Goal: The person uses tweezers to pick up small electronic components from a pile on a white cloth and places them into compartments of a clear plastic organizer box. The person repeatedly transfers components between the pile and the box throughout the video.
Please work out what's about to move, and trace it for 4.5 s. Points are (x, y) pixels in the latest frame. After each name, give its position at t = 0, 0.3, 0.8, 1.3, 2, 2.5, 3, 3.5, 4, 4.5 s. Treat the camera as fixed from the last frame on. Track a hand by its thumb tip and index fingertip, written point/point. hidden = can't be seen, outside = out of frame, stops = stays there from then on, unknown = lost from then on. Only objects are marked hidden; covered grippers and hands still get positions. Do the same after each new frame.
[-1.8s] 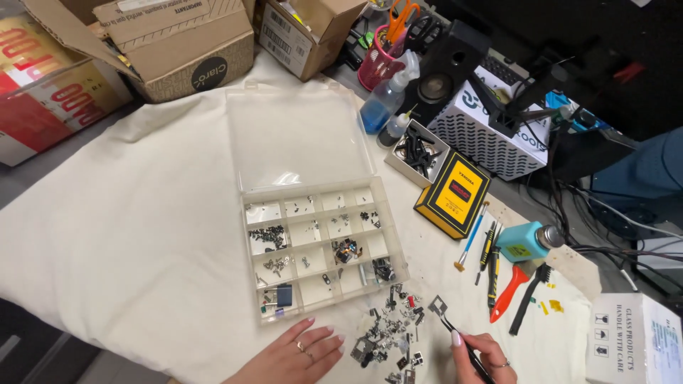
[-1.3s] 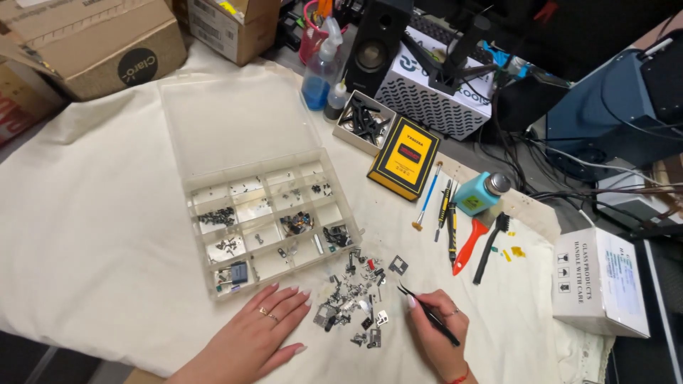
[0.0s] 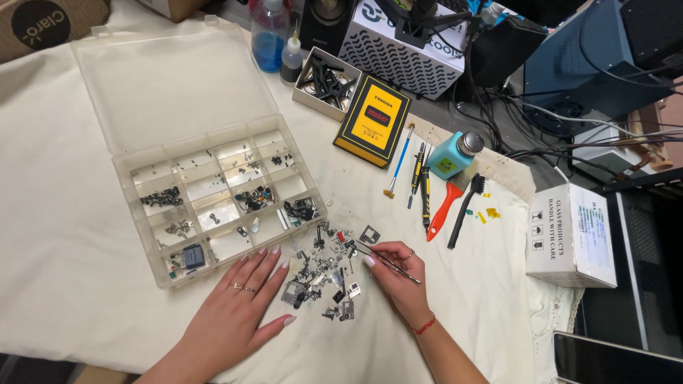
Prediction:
black curved tweezers: (388, 263) (385, 255) (394, 283) (387, 289) (393, 287) (319, 223) (191, 152) (186, 152) (243, 163) (395, 232)
tiny screw: hidden hidden hidden hidden (353, 276) (264, 219) (143, 162) hidden hidden hidden
left hand: (293, 320)/(287, 266) (293, 320)/(288, 265) (291, 321)/(288, 266) (292, 322)/(288, 267) (292, 322)/(287, 269) (290, 324)/(287, 277) (279, 306)/(290, 292) (278, 308)/(285, 294) (279, 311)/(288, 291) (288, 333)/(292, 287)
right hand: (369, 259)/(372, 250) (366, 252)/(369, 242) (370, 284)/(373, 279) (365, 290)/(368, 285) (370, 287)/(374, 284) (286, 226)/(289, 222) (159, 160)/(169, 160) (156, 161)/(166, 161) (209, 169)/(218, 167) (368, 226)/(375, 221)

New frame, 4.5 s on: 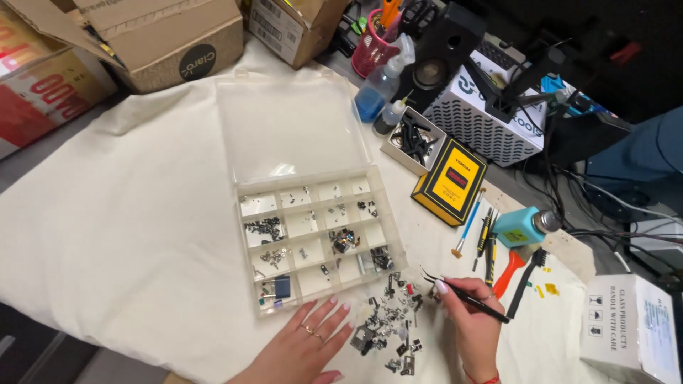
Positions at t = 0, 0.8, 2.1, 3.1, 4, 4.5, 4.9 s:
black curved tweezers: (466, 298) (460, 321) (459, 329) (453, 335) (461, 328) (424, 303) (363, 258)
tiny silver screw: hidden hidden hidden hidden (421, 322) (379, 301) (316, 266)
left hand: (342, 376)/(350, 329) (354, 369)/(360, 324) (351, 361)/(358, 322) (352, 365)/(358, 323) (352, 366)/(357, 326) (345, 367)/(353, 328) (344, 369)/(351, 330)
right hand: (440, 286)/(446, 281) (445, 310)/(443, 317) (437, 328)/(440, 323) (432, 332)/(436, 330) (442, 322)/(446, 325) (402, 298)/(407, 302) (334, 259)/(340, 260)

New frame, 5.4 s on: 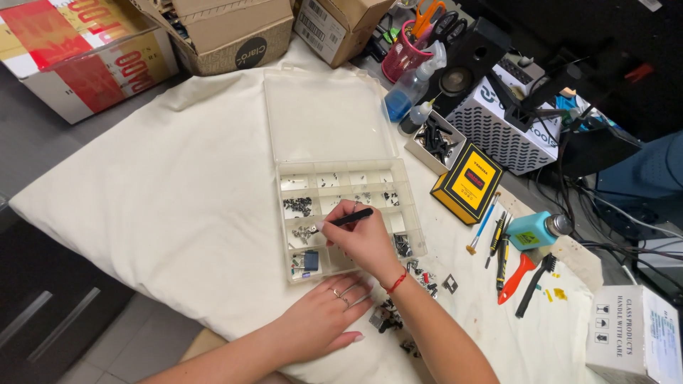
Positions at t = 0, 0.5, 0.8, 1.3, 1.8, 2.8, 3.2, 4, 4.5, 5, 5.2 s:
black curved tweezers: (344, 221) (410, 252) (467, 294) (481, 329) (479, 301) (470, 286) (467, 288) (466, 289) (467, 290) (479, 288) (471, 277)
small metal bracket: hidden hidden hidden hidden hidden hidden hidden hidden (434, 273) (439, 268) (427, 260)
right hand: (323, 226)/(328, 229) (383, 249)/(389, 251) (449, 285)/(451, 290) (474, 320)/(477, 333) (467, 293)/(470, 300) (452, 282)/(452, 276) (448, 284)/(450, 278) (446, 283)/(448, 278) (448, 284)/(450, 277) (461, 283)/(461, 277) (450, 273)/(451, 268)

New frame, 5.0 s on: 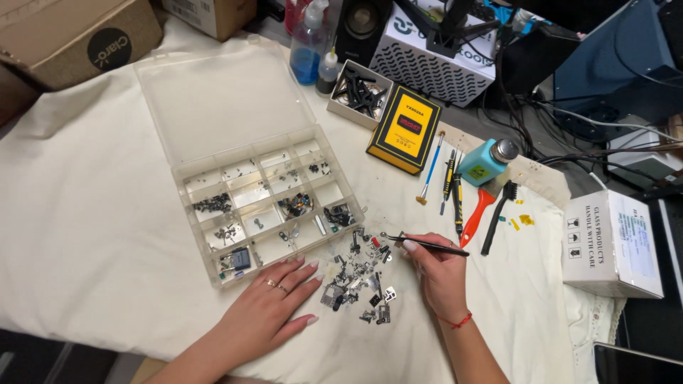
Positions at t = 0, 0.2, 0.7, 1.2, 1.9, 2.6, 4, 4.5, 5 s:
black curved tweezers: (428, 244) (410, 238) (300, 217) (280, 224) (421, 242) (449, 258) (438, 261) (423, 252) (421, 245)
small metal bracket: (384, 235) (363, 231) (262, 214) (256, 212) hidden hidden hidden hidden hidden
right hand: (408, 244)/(408, 237) (389, 239)/(389, 233) (284, 222)/(281, 214) (266, 223)/(267, 217) (397, 240)/(401, 230) (430, 253)/(430, 253) (417, 255)/(418, 255) (403, 252)/(406, 244) (401, 243)/(404, 240)

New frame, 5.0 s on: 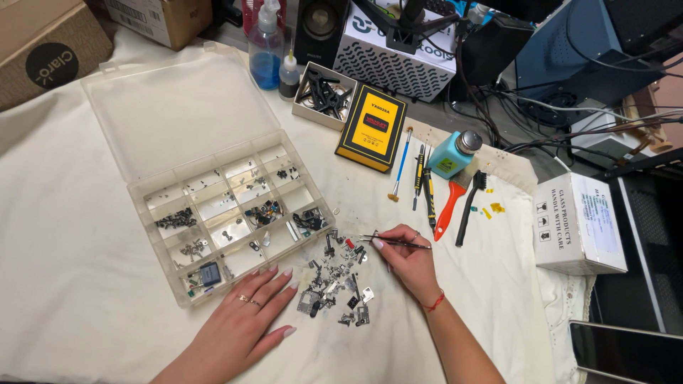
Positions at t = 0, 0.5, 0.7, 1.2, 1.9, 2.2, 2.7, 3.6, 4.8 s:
black curved tweezers: (396, 242) (396, 247) (396, 247) (394, 244) (394, 244) (396, 244) (341, 210) (205, 178) (416, 274)
tiny screw: hidden hidden hidden hidden (361, 236) (361, 235) (294, 208) (168, 188) hidden
right hand: (376, 242)/(379, 239) (377, 243)/(377, 243) (376, 244)/(376, 242) (377, 244)/(380, 243) (374, 242)/(374, 239) (378, 241)/(377, 240) (315, 212)/(317, 208) (181, 185)/(187, 184) (399, 270)/(397, 269)

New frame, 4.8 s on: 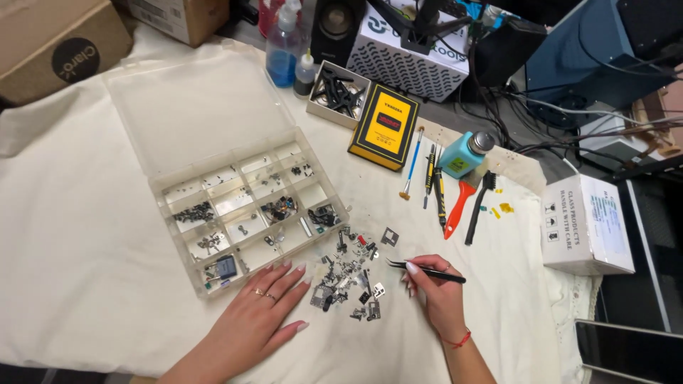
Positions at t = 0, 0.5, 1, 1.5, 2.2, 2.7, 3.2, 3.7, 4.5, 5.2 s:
black curved tweezers: (427, 271) (424, 278) (411, 281) (404, 296) (404, 296) (404, 295) (405, 294) (411, 291) (240, 194) (252, 191)
tiny dark screw: hidden hidden hidden hidden hidden hidden (372, 275) (375, 269) (194, 187) hidden
right hand: (410, 266)/(408, 266) (406, 270)/(406, 273) (390, 281)/(397, 273) (384, 290)/(392, 290) (384, 288)/(390, 291) (384, 287)/(390, 289) (385, 288)/(391, 289) (389, 285)/(396, 284) (213, 195)/(227, 198) (221, 189)/(237, 193)

